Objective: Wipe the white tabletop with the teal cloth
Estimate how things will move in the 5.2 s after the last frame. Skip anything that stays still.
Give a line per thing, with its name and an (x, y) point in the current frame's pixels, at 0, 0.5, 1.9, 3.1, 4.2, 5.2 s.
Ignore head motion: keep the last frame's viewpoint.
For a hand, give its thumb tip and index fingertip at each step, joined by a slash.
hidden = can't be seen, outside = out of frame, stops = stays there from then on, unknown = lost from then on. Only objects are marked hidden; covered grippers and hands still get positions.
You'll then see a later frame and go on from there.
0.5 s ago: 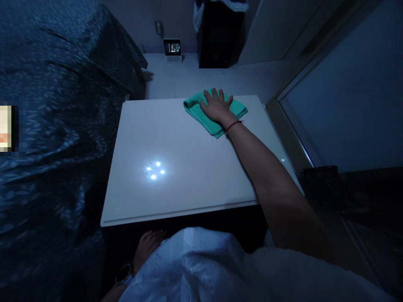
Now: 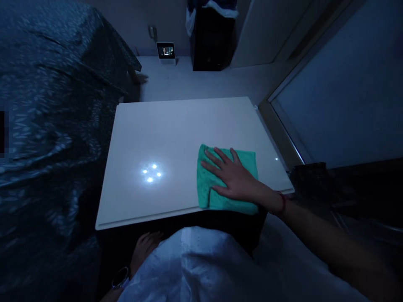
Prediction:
teal cloth: (227, 179) (223, 144) (243, 153) (265, 182) (242, 119) (140, 205)
right hand: (208, 186)/(198, 163) (206, 146)/(196, 131) (225, 140)/(228, 125) (247, 176)/(250, 156) (235, 107)/(244, 100) (138, 221)/(104, 229)

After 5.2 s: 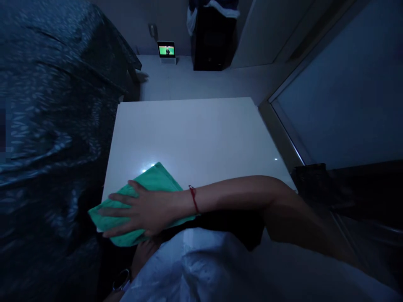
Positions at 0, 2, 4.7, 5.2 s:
teal cloth: (142, 206) (182, 114) (168, 141) (181, 121)
right hand: (140, 223)/(105, 231) (161, 108)/(173, 95) (157, 146)/(140, 136) (163, 128)/(162, 107)

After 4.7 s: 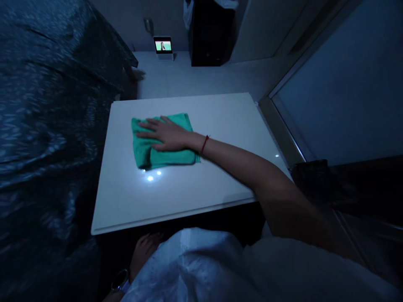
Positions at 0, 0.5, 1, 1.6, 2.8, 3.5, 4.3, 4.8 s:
teal cloth: (164, 141) (177, 120) (198, 187) (201, 109) (214, 132) (226, 144) (231, 132) (227, 112)
right hand: (153, 146)/(135, 136) (159, 127)/(158, 106) (189, 208)/(167, 197) (183, 105)/(182, 93) (197, 135)/(189, 119) (203, 139)/(206, 122) (213, 126)/(214, 112) (210, 107)/(213, 94)

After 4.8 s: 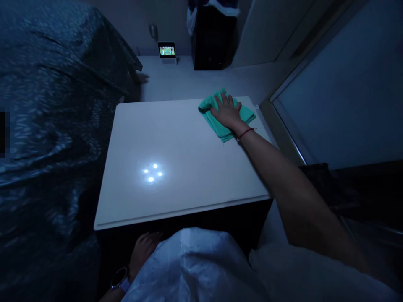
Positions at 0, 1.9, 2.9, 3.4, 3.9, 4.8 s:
teal cloth: (227, 115) (269, 169) (131, 209) (125, 131) (193, 110) (214, 111)
right hand: (211, 110)/(214, 97) (261, 159)/(266, 140) (128, 226)/(97, 226) (96, 127)/(113, 131) (176, 103)/(180, 95) (195, 103)/(207, 93)

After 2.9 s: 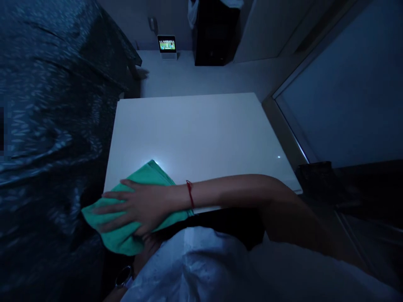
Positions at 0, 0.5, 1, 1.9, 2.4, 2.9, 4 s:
teal cloth: (136, 208) (126, 128) (196, 107) (218, 108) (132, 135) (123, 219) (215, 109)
left hand: (157, 243)/(163, 241) (159, 245)/(166, 240) (158, 244)/(166, 239) (157, 242)/(165, 239) (159, 243)/(166, 238) (162, 241)/(167, 237) (158, 242)/(161, 229)
right hand: (133, 226)/(101, 227) (97, 124)/(115, 128) (179, 99)/(182, 91) (199, 99)/(211, 89) (110, 146)/(104, 128) (126, 227)/(96, 253) (194, 105)/(200, 91)

